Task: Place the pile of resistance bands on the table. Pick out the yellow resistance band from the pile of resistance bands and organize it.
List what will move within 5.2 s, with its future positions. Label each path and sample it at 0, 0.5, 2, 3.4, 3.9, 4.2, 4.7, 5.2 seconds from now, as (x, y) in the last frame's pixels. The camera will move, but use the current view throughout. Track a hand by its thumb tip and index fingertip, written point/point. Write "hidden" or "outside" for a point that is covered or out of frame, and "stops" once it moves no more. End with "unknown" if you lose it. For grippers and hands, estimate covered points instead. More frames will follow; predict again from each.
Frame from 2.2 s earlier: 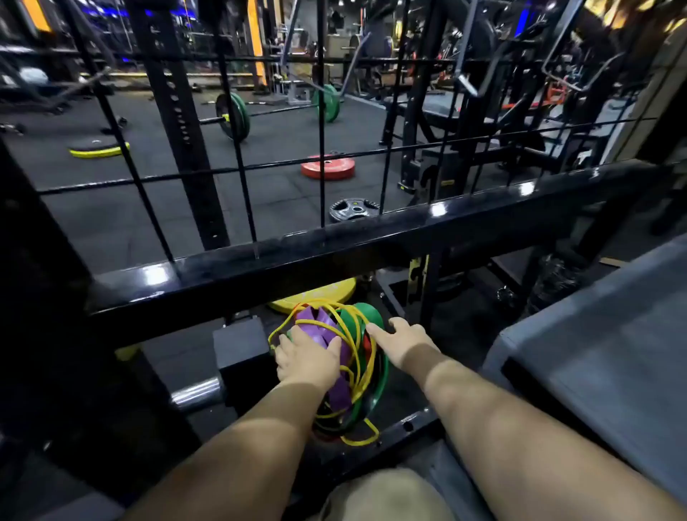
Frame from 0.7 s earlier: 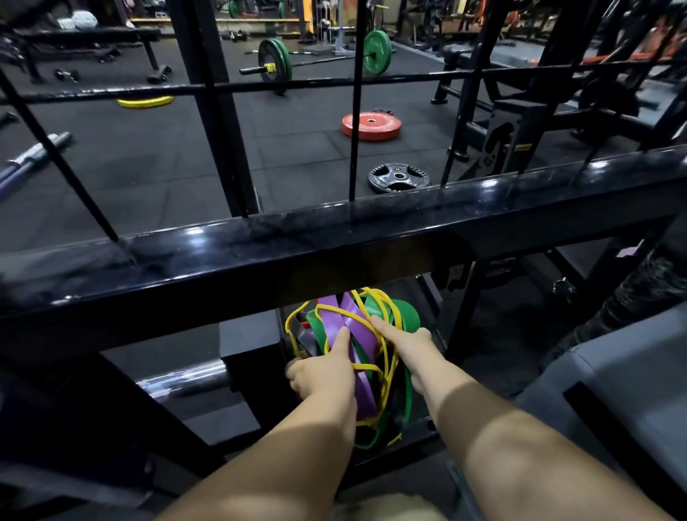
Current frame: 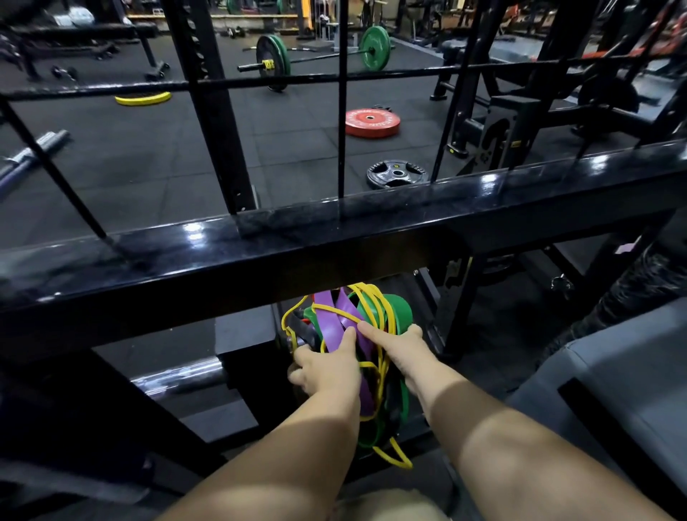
pile of colorful resistance bands: (363, 354) (363, 352) (482, 315) hidden hidden hidden hidden hidden
yellow resistance band: (374, 317) (376, 320) (483, 300) hidden hidden outside outside outside
left hand: (349, 326)/(305, 346) (349, 335)/(296, 354) (479, 281)/(417, 289) unknown
right hand: (353, 323)/(397, 323) (356, 326)/(399, 324) (462, 304)/(484, 305) unknown

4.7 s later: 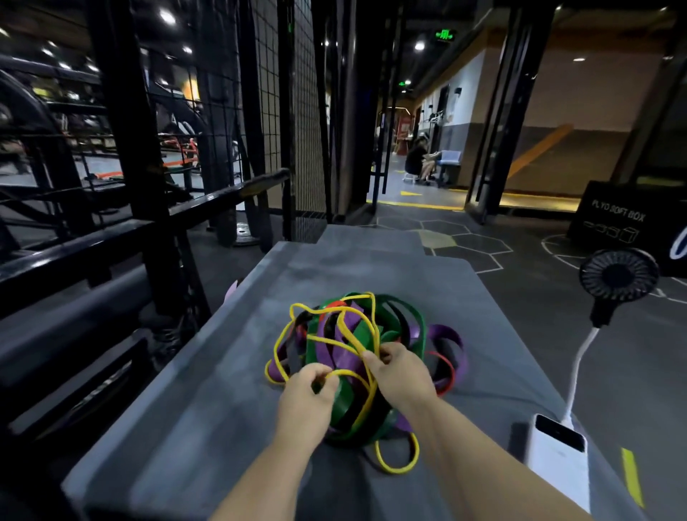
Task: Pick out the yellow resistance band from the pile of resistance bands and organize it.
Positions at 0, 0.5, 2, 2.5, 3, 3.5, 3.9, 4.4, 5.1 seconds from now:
pile of colorful resistance bands: (360, 360) (360, 360) (360, 360) (360, 360) (360, 360) (368, 383) (383, 398) (378, 379) (359, 424)
yellow resistance band: (356, 349) (359, 353) (351, 356) (331, 375) (338, 354) (335, 303) (365, 308) (342, 422) (374, 394)
left hand: (336, 376)/(337, 375) (331, 346)/(331, 350) (329, 323)/(342, 332) (310, 380)/(333, 388) (325, 355)/(329, 353) (349, 303)/(333, 270) (363, 329)/(358, 328) (339, 429)/(334, 421) (362, 405)/(343, 373)
right hand: (366, 347)/(376, 352) (391, 338)/(392, 349) (353, 385)/(360, 412) (361, 370)/(333, 398) (340, 279)/(331, 293) (349, 167)/(335, 181) (440, 143)/(431, 168) (343, 448)/(352, 427) (380, 353)/(362, 370)

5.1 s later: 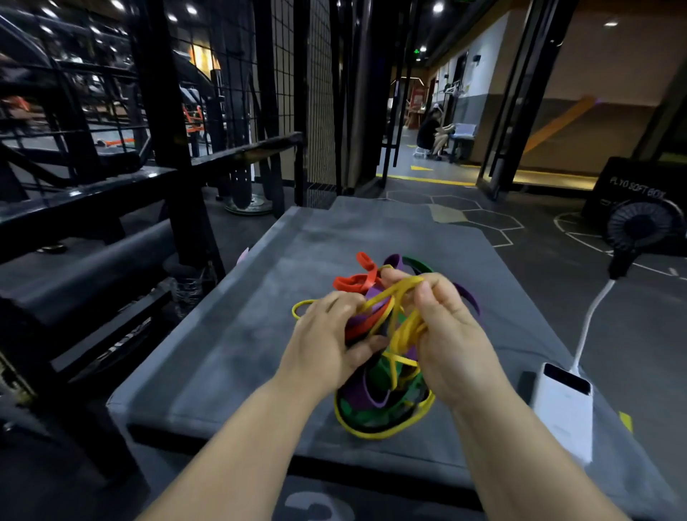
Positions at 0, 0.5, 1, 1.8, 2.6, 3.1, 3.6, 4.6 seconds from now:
pile of colorful resistance bands: (384, 349) (397, 359) (397, 359) (418, 195) (444, 222) stops
yellow resistance band: (399, 322) (426, 335) (412, 334) (407, 64) (476, 135) (515, 45) outside outside
left hand: (385, 337)/(367, 311) (364, 320)/(371, 317) (368, 332)/(368, 332) (393, 74)/(384, 70) (441, 108)/(415, 128) (452, 45)/(457, 72) outside/(478, 7) outside
right hand: (410, 278)/(392, 293) (440, 275)/(435, 296) (381, 341)/(398, 318) (401, 67)/(414, 56) (493, 99)/(501, 88) (464, 40)/(478, 48) outside outside

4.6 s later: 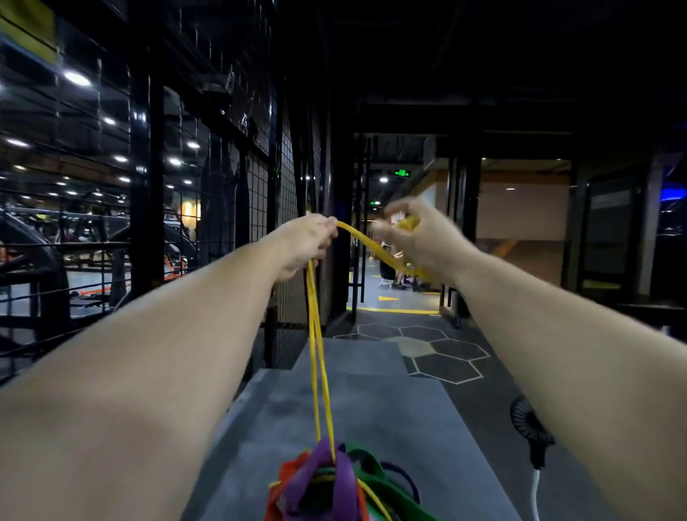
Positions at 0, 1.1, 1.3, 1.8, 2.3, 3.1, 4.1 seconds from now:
pile of colorful resistance bands: (343, 489) (343, 489) (343, 489) (349, 513) outside outside outside
yellow resistance band: (360, 238) (375, 342) (375, 335) (427, 271) (353, 376) (352, 399) (377, 384)
left hand: (332, 217)/(339, 236) (354, 357)/(357, 356) (372, 399)/(377, 409) (319, 329)/(329, 335) (340, 359)/(335, 356) (343, 372)/(349, 369) (342, 429)/(323, 398)
right hand: (370, 224)/(387, 209) (355, 320)/(359, 339) (360, 307)/(366, 323) (422, 226)/(425, 247) (339, 401)/(366, 389) (333, 391)/(333, 394) (357, 367)/(363, 372)

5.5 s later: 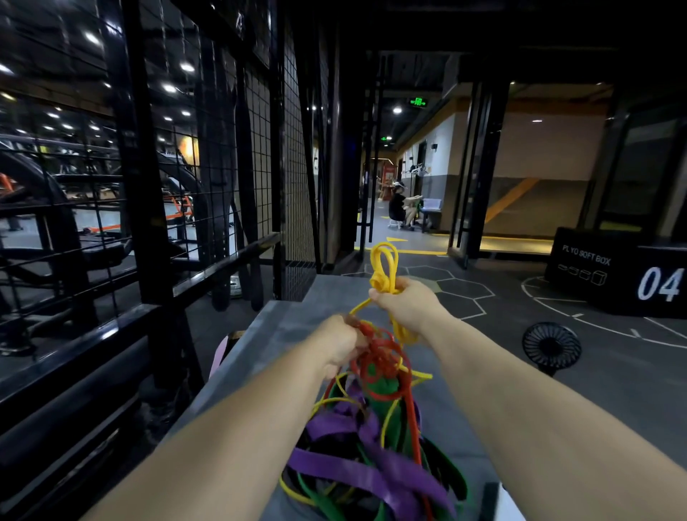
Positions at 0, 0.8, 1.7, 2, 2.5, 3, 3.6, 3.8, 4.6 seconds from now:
yellow resistance band: (386, 290) (400, 288) (420, 268) (416, 266) (432, 285) (437, 296) (427, 303) (438, 293) (428, 308)
left hand: (365, 346)/(367, 333) (348, 343)/(344, 350) (385, 341)/(371, 331) (358, 351)/(377, 331) (357, 339)/(354, 342) (374, 341)/(365, 332) (355, 306)/(331, 330) (352, 300)/(324, 331) (351, 327)/(341, 334)
right hand: (368, 287)/(374, 293) (383, 268)/(382, 272) (410, 234)/(410, 249) (408, 227)/(406, 244) (407, 278)/(419, 283) (420, 274)/(424, 299) (418, 270)/(413, 307) (436, 254)/(425, 289) (420, 271)/(416, 299)

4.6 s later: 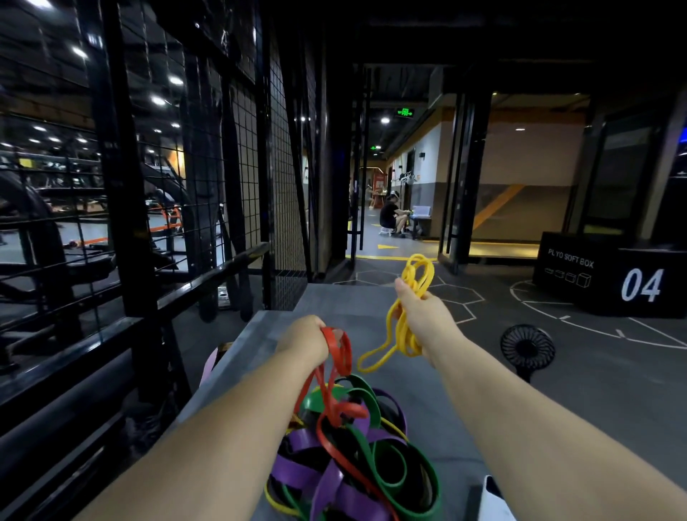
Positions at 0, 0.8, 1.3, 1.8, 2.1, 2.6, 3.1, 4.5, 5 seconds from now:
pile of colorful resistance bands: (352, 451) outside stops
yellow resistance band: (406, 314) (390, 324) (374, 392) outside outside outside outside outside outside
left hand: (334, 335)/(324, 342) (365, 293)/(378, 321) (350, 352)/(360, 364) (336, 487)/(346, 504) outside outside outside outside outside
right hand: (398, 278)/(394, 305) (364, 297)/(369, 312) (347, 351)/(347, 367) outside/(336, 518) outside outside outside outside outside/(349, 483)

